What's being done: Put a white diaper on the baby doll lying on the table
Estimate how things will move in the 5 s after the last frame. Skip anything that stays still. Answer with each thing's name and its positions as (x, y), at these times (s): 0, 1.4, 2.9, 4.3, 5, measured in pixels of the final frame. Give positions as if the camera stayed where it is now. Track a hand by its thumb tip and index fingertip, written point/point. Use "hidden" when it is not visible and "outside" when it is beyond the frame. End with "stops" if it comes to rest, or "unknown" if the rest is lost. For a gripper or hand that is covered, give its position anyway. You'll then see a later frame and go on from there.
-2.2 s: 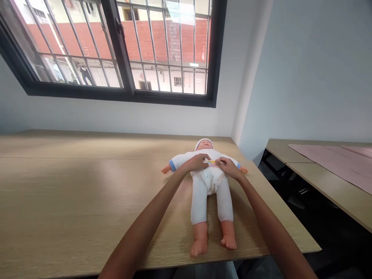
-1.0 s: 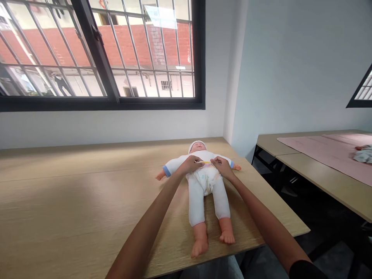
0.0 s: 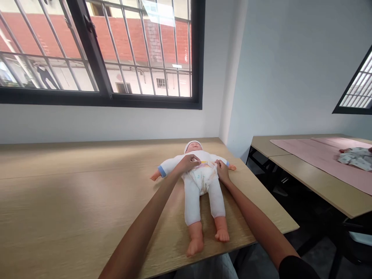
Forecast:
right hand: (217, 160)/(216, 165) (214, 167)/(213, 169) stops

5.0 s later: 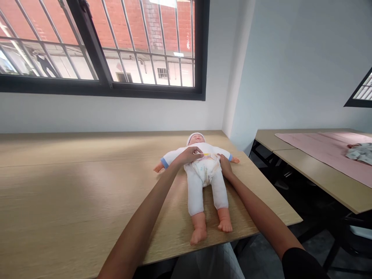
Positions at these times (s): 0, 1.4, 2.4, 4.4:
left hand: (204, 157)/(202, 157) (199, 158)/(196, 156) (196, 158)/(195, 159) (198, 160)/(197, 155)

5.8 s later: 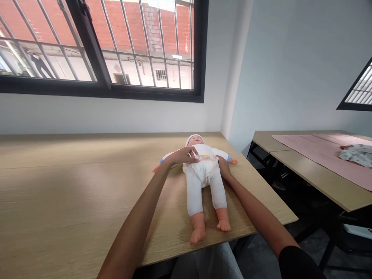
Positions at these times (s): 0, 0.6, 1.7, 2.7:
left hand: (200, 162)/(198, 158) (197, 162)/(196, 158) (195, 160)/(196, 160) (192, 157)/(193, 157)

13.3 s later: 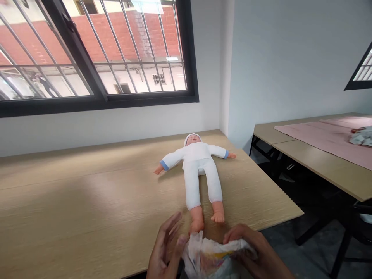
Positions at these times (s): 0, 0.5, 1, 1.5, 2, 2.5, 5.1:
baby doll in white outfit: (199, 165) (197, 164) (197, 161) (196, 153) (190, 139) (183, 137) (198, 163)
white diaper: (212, 261) (208, 253) (274, 208) (254, 161) (236, 184) (205, 196) (202, 192)
left hand: (183, 232)/(178, 217) (195, 214)/(199, 228) (191, 194)/(211, 199) (179, 156)/(202, 158) (184, 128)/(203, 130) (176, 127)/(192, 128) (184, 219)/(195, 216)
right hand: (232, 254)/(226, 248) (225, 246)/(220, 244) (286, 170)/(283, 168) (262, 191)/(249, 179) (253, 224)/(226, 201) (219, 233)/(199, 213) (223, 190)/(218, 188)

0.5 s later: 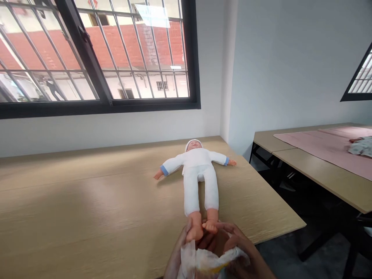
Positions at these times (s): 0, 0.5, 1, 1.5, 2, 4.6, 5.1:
baby doll in white outfit: (199, 170) (199, 168) (198, 159) (192, 146) (186, 143) (199, 169) (199, 170)
white diaper: (209, 265) (276, 218) (255, 168) (237, 192) (206, 203) (203, 199) (203, 199)
left hand: (196, 223)/(200, 237) (192, 201)/(212, 207) (182, 162)/(204, 164) (189, 135)/(206, 137) (180, 133)/(196, 135) (183, 228)/(195, 225) (193, 213)/(188, 189)
right hand: (226, 258)/(221, 256) (287, 178)/(284, 177) (264, 200)/(251, 187) (255, 236)/(227, 210) (219, 244)/(200, 222) (224, 198)/(219, 196) (207, 202)/(203, 203)

